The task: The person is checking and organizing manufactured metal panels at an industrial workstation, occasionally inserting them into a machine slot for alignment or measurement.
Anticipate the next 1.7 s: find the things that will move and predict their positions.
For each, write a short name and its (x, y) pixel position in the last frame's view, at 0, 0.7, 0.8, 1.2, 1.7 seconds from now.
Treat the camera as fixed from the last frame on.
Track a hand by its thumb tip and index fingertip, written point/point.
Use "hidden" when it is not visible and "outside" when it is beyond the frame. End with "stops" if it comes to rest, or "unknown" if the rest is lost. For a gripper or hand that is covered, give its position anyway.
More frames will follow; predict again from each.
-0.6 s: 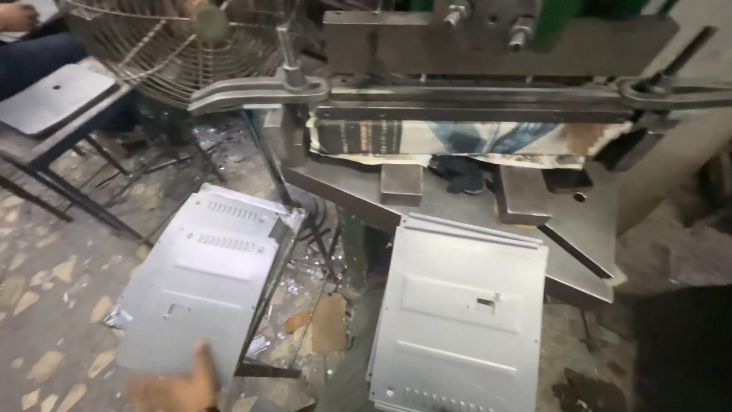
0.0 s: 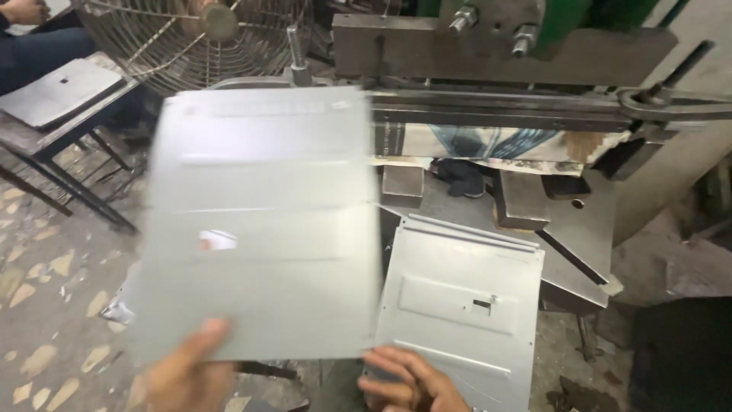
gray vented metal panel: (261, 223) (498, 176) stops
left hand: (209, 324)/(198, 269) (496, 231)/(471, 189) (495, 231)/(472, 190) (493, 232)/(480, 200) (493, 233)/(480, 200)

